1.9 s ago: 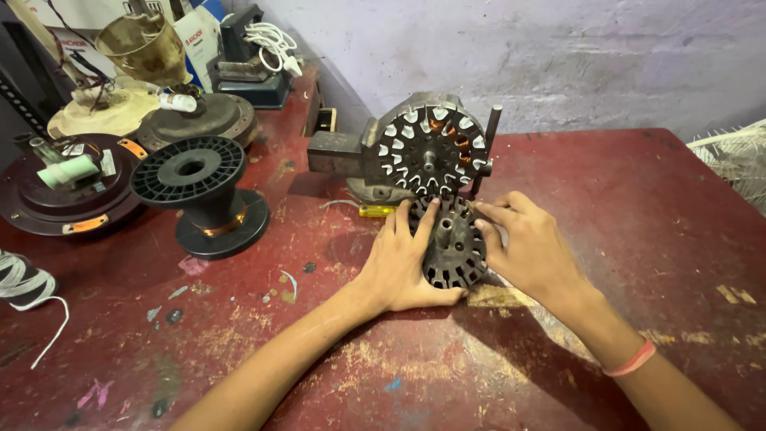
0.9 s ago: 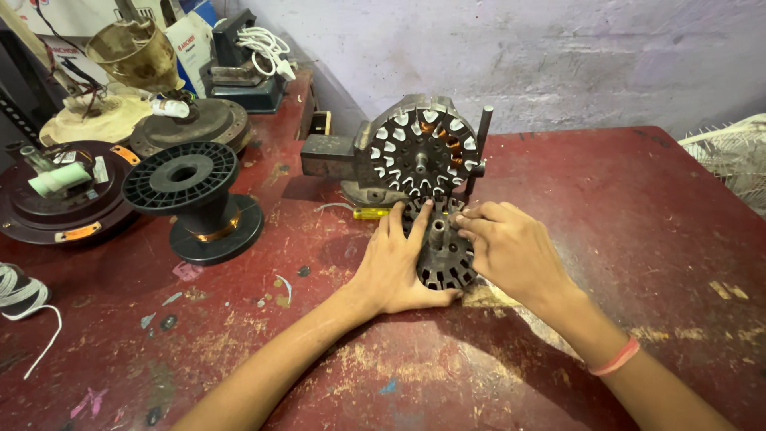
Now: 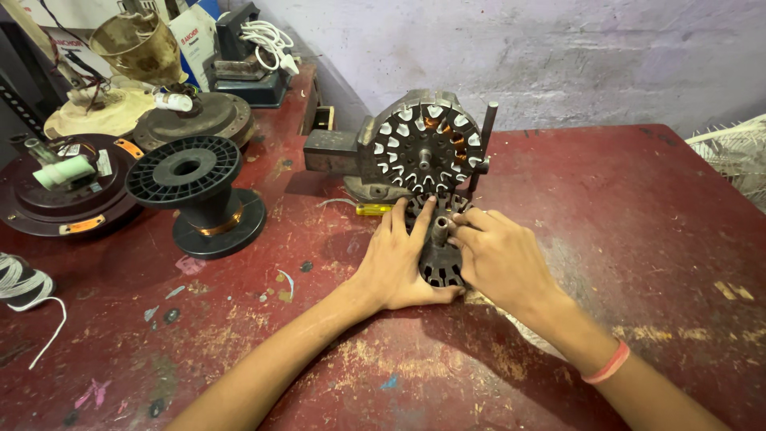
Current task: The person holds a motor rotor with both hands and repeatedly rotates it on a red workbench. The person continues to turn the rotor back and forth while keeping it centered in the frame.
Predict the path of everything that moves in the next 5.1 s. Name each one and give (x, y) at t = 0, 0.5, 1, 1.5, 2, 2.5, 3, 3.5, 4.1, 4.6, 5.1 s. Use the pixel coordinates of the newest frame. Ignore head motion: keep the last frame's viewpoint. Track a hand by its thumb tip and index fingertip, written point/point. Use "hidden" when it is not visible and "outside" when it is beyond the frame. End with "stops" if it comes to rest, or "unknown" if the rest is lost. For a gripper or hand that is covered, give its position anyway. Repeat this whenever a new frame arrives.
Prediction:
dark slotted metal motor rotor with shaft: (444, 242) (444, 243) (443, 242) (445, 242) (446, 243) (435, 238) (445, 249) (448, 256) (451, 258) (443, 253) (448, 248)
left hand: (453, 293)/(427, 196) (455, 294)/(425, 196) (454, 293)/(425, 197) (457, 295)/(426, 197) (457, 293)/(426, 198) (446, 283)/(428, 202) (448, 298)/(427, 212) (453, 308)/(422, 208) (449, 311)/(428, 199) (445, 303)/(412, 198) (472, 293)/(405, 204)
right hand: (463, 243)/(455, 234) (478, 228)/(456, 215) (477, 227)/(455, 219) (472, 223)/(456, 211) (468, 220)/(452, 211) (469, 224)/(452, 216) (461, 218)/(459, 206) (468, 239)/(456, 229) (479, 238)/(459, 225) (477, 240)/(467, 232) (479, 241)/(464, 232)

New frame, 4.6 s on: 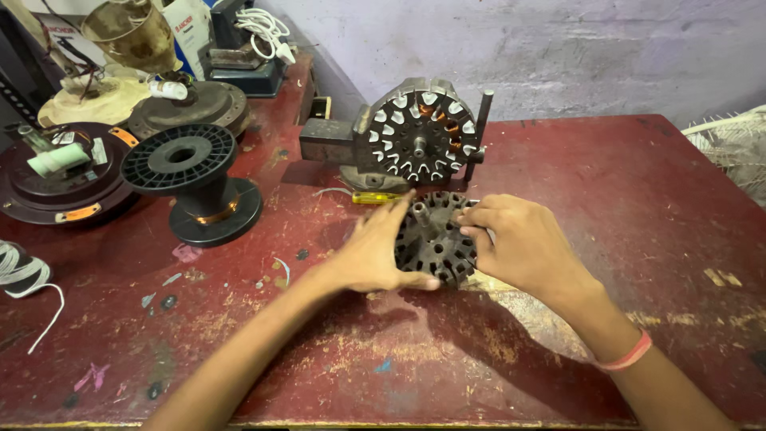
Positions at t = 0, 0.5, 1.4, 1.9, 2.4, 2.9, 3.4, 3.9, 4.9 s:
left hand: (439, 289)/(407, 186) (466, 279)/(400, 192) (457, 286)/(416, 184) (447, 284)/(410, 179) stops
right hand: (470, 227)/(461, 218) (473, 228)/(458, 219) (479, 227)/(461, 216) (465, 223)/(460, 211) (473, 226)/(460, 213) (472, 221)/(454, 208) (474, 225)/(455, 215) (478, 222)/(459, 209) (479, 209)/(459, 198)

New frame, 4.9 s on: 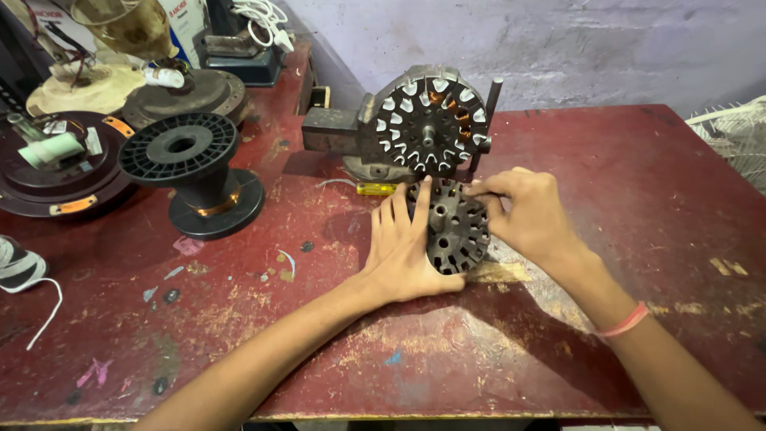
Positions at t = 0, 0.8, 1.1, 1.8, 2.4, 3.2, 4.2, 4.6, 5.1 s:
right hand: (489, 200)/(469, 188) (476, 196)/(475, 182) (468, 213)/(466, 200) (479, 215)/(470, 198) (474, 214)/(466, 201) (475, 217)/(467, 207) (484, 216)/(472, 205) (490, 214)/(475, 213) (488, 207)/(477, 195)

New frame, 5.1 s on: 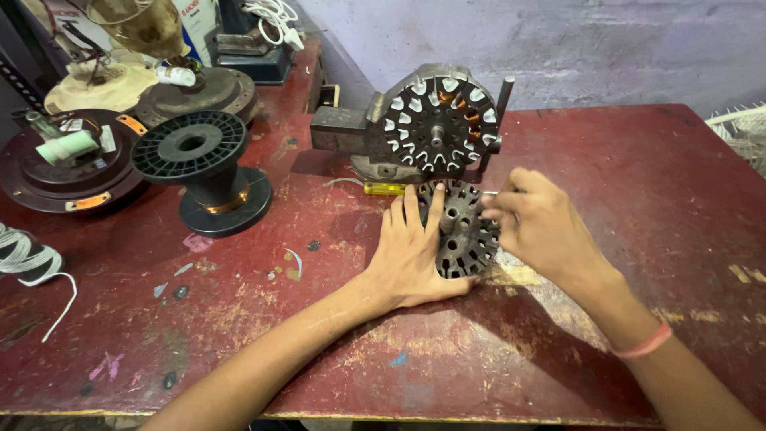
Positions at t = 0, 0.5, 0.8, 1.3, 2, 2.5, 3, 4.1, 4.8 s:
right hand: (498, 209)/(487, 197) (492, 225)/(481, 215) (483, 220)/(478, 209) (496, 219)/(477, 218) (497, 225)/(480, 214) (493, 219)/(484, 205) (481, 228)/(468, 216) (496, 213)/(474, 206) (488, 229)/(465, 217)

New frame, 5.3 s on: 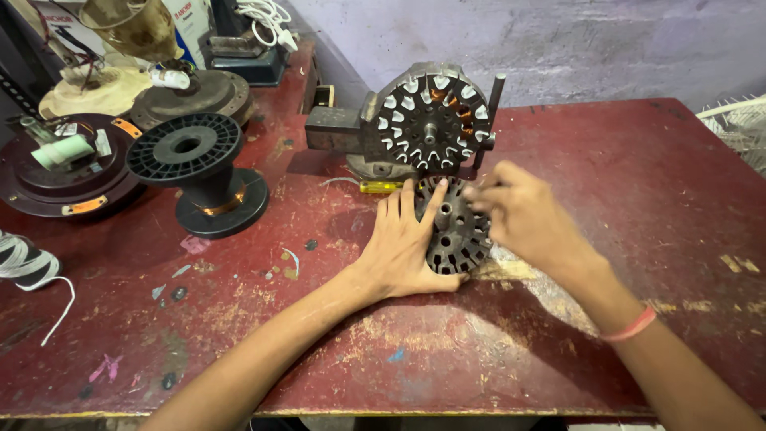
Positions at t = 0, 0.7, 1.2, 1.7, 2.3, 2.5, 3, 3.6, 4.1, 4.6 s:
left hand: (457, 279)/(440, 177) (461, 282)/(445, 177) (451, 276)/(421, 182) (478, 269)/(407, 177) (469, 272)/(416, 175) (469, 268)/(415, 175) (471, 270)/(420, 172) (470, 273)/(423, 175) stops
right hand: (490, 204)/(473, 201) (481, 223)/(460, 213) (483, 208)/(476, 198) (479, 219)/(468, 209) (481, 214)/(467, 205) (466, 220)/(458, 202) (472, 220)/(463, 208) (486, 200)/(482, 190) (470, 229)/(461, 219) (474, 222)/(466, 211)

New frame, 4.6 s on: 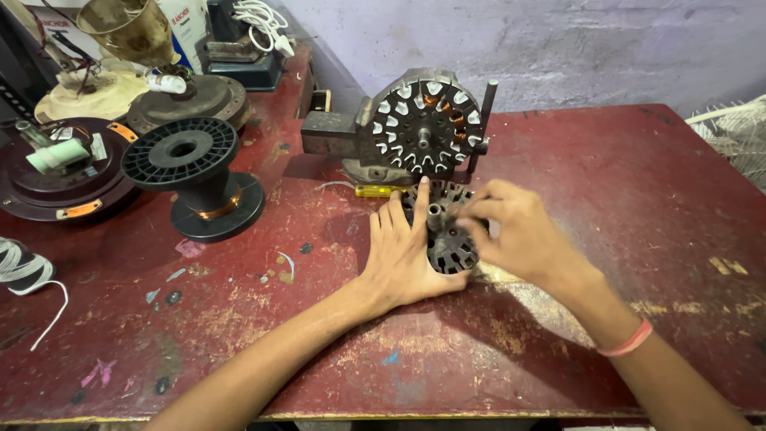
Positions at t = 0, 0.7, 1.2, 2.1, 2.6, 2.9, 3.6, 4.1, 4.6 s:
right hand: (465, 225)/(457, 214) (459, 235)/(451, 225) (476, 220)/(465, 210) (488, 219)/(474, 205) (499, 209)/(488, 199) (459, 217)/(454, 206) (477, 211)/(475, 199) (465, 231)/(458, 224) (480, 217)/(463, 212)

